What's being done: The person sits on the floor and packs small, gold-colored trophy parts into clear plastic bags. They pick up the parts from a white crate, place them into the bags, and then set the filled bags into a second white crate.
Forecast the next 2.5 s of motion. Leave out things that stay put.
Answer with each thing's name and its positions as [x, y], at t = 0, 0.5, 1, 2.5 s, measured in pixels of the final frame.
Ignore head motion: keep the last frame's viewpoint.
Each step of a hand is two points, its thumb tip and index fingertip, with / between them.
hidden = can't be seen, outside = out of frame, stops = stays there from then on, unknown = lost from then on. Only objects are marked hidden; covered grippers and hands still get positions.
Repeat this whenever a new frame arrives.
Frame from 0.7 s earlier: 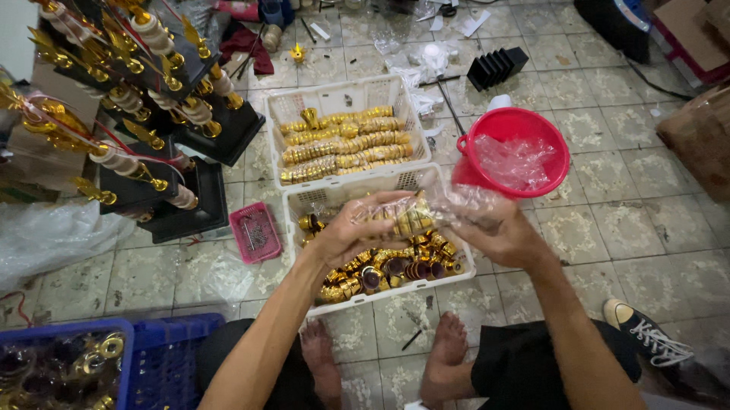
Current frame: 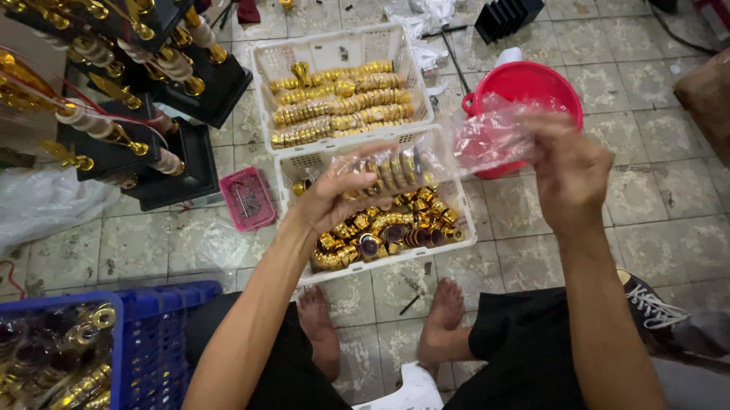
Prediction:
clear plastic bag of gold trophy parts: [416, 163] [404, 144] [403, 143] [374, 118]
left hand: [372, 181]/[392, 147] [356, 169]/[373, 129] [348, 169]/[368, 130] [329, 143]/[346, 104]
right hand: [553, 130]/[518, 132] [444, 216]/[441, 210] [443, 223]/[445, 213] [386, 187]/[393, 186]

